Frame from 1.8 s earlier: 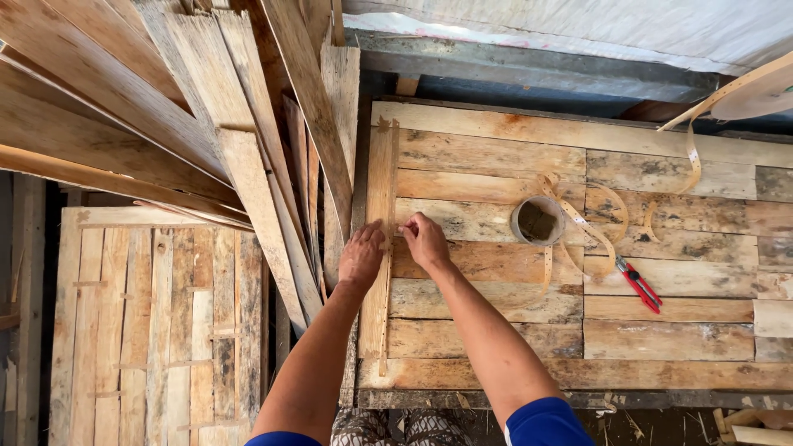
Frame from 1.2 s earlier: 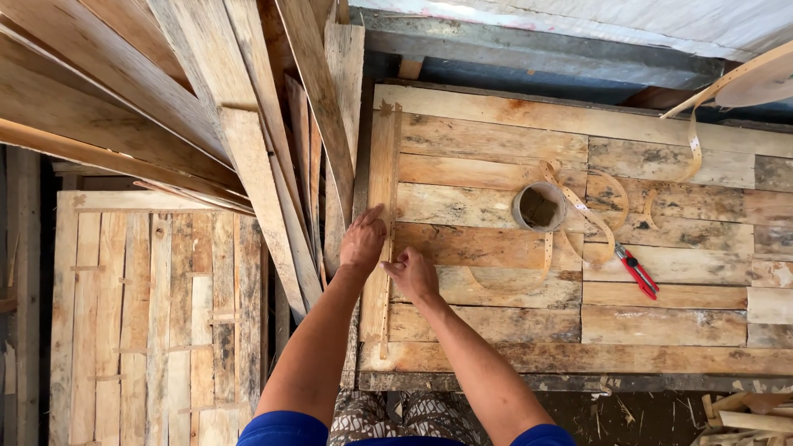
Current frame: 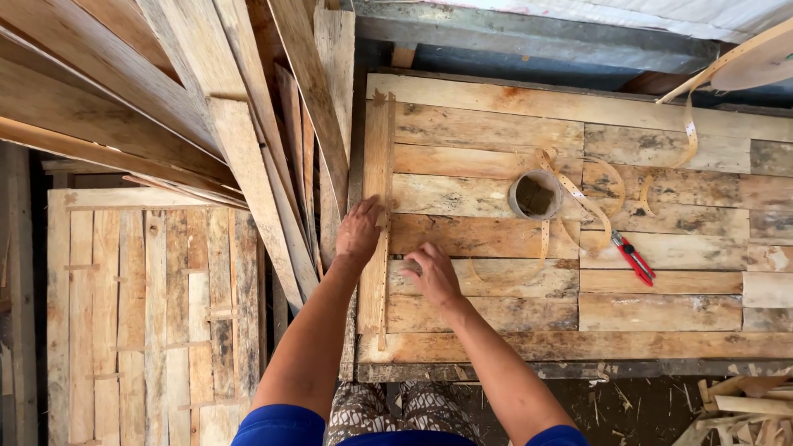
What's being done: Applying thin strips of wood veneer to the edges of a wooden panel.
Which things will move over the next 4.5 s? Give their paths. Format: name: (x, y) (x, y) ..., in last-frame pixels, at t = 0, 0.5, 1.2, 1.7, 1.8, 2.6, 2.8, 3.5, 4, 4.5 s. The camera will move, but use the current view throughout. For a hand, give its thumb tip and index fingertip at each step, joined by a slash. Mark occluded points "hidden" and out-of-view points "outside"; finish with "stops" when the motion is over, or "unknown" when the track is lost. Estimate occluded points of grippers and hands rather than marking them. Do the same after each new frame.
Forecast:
left hand: (380, 229)/(382, 206) (380, 227)/(381, 205) (380, 227)/(382, 205) (381, 228)/(382, 206) (381, 228)/(381, 207) (376, 243)/(374, 239) (371, 242)/(373, 238) (387, 243)/(384, 244) (391, 244)/(391, 250) (390, 249)/(388, 256)
right hand: (400, 269)/(408, 260) (401, 263)/(402, 259) (402, 257)/(405, 254) (398, 246)/(403, 239) (397, 238)/(400, 231) (391, 246)/(397, 245) (383, 256)/(398, 246) (390, 253)/(403, 238) (393, 251)/(400, 239) (402, 227)/(406, 223)

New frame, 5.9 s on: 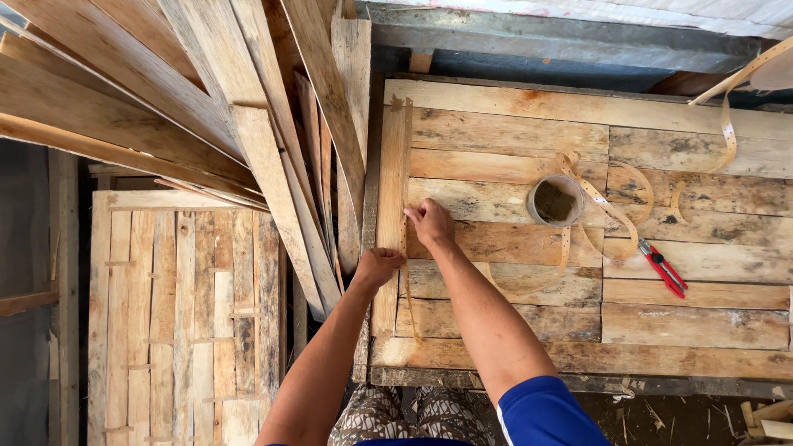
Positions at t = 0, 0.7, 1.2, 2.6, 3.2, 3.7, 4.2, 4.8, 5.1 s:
left hand: (404, 256)/(400, 262) (403, 271)/(400, 276) (404, 280)/(399, 290) (398, 279)/(393, 285) (398, 276)/(393, 283) (397, 272)/(392, 282) (394, 266)/(392, 280) (393, 266)/(396, 278) (392, 264)/(389, 277)
right hand: (403, 215)/(419, 219) (395, 223)/(417, 222) (397, 222)/(417, 219) (392, 235)/(413, 218) (391, 250)/(408, 220) (389, 247)/(404, 220) (394, 300)/(395, 299) (400, 302)/(399, 299) (401, 302)/(398, 299)

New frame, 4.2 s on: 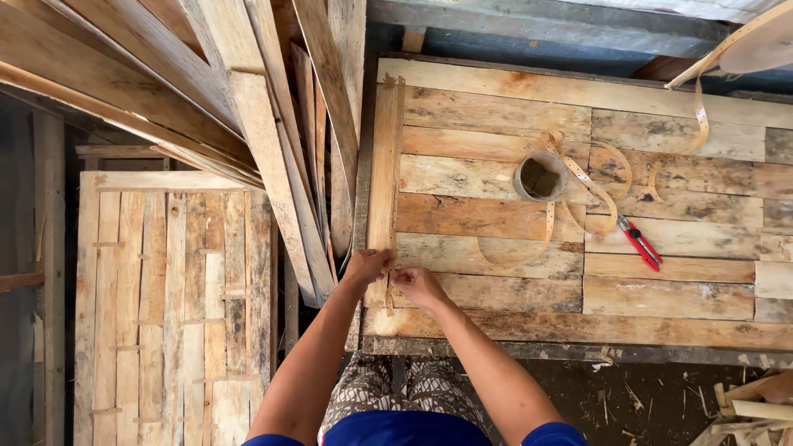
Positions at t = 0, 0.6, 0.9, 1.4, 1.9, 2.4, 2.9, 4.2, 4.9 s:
left hand: (392, 249)/(389, 264) (390, 250)/(393, 261) (389, 248)/(387, 260) (389, 257)/(383, 264) (399, 294)/(394, 297) (401, 296)/(396, 299) (402, 299)/(399, 300) (400, 294)/(394, 298) (404, 289)/(396, 293)
right hand: (391, 283)/(392, 282) (397, 284)/(396, 282) (398, 284)/(395, 282) (401, 285)/(398, 282) (406, 283)/(403, 282) (408, 279)/(405, 284) (413, 269)/(410, 290) (401, 234)/(420, 229) (401, 252)/(419, 227)

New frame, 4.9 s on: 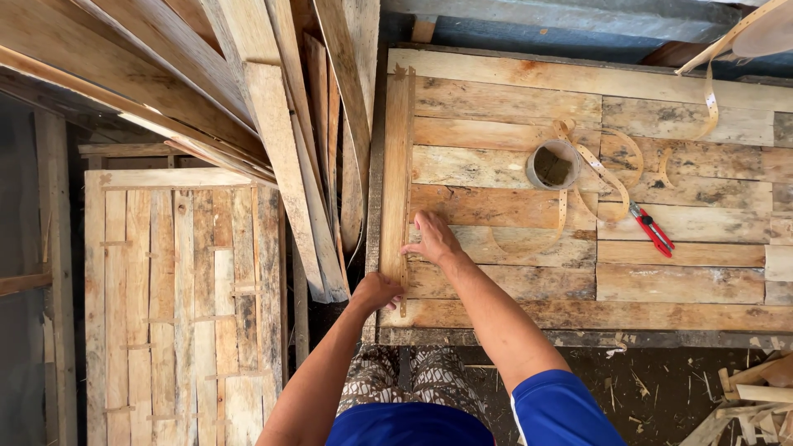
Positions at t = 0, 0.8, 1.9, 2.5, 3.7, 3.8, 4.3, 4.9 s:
long thin tan strip of veneer tape: (408, 195) (408, 193) (403, 187) (400, 179) stops
left hand: (405, 290)/(397, 294) (400, 292)/(395, 297) (397, 284)/(391, 288) (394, 278)/(389, 284) (394, 285)/(385, 279) (396, 284)/(381, 271) (390, 284)/(381, 282) (393, 284)/(389, 285)
right hand: (401, 253)/(419, 227) (408, 262)/(416, 273) (399, 260)/(411, 266) (392, 256)/(410, 258) stops

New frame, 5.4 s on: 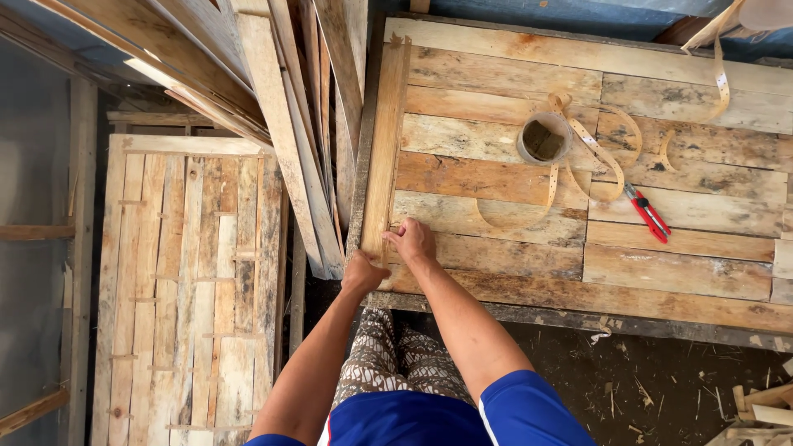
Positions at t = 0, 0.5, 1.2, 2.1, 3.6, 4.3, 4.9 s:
long thin tan strip of veneer tape: (396, 161) (400, 163) (406, 159) (406, 157) (411, 155) (413, 158) (416, 167)
left hand: (389, 275)/(370, 262) (387, 272)/(382, 277) (396, 273)/(396, 279) (395, 273)/(384, 267) (388, 242)/(388, 230) stops
right hand: (382, 236)/(401, 238) (383, 237)/(403, 242) (391, 235)/(411, 237) (392, 234)/(411, 236) (393, 257)/(414, 230) (396, 271)/(414, 228) (394, 288)/(412, 233)

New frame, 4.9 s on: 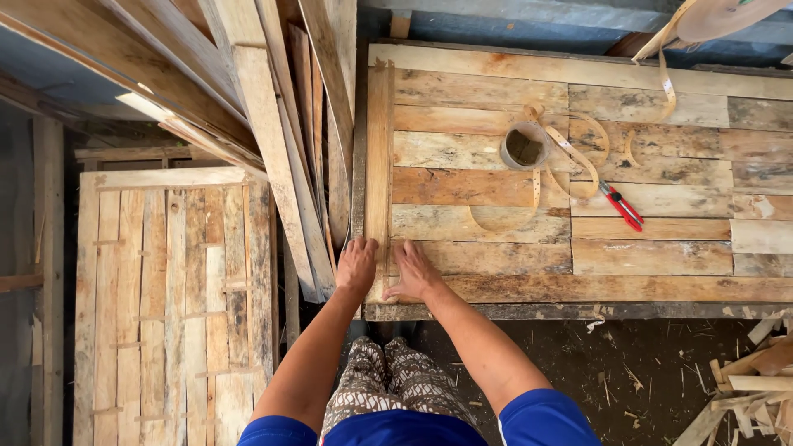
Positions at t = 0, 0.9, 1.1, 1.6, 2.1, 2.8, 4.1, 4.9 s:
left hand: (374, 260)/(375, 247) (381, 273)/(389, 248) (385, 270)/(392, 248) (388, 267)/(397, 249) (401, 297)/(398, 245) (393, 225)/(394, 220) (393, 182)/(401, 157) (399, 173)/(401, 149)
right hand: (386, 304)/(398, 248) (389, 239)/(414, 244) (395, 234)/(412, 241) (393, 234)/(420, 238) (394, 232)/(422, 235) (391, 229)/(419, 239) (396, 181)/(425, 188) (410, 184)/(425, 192)

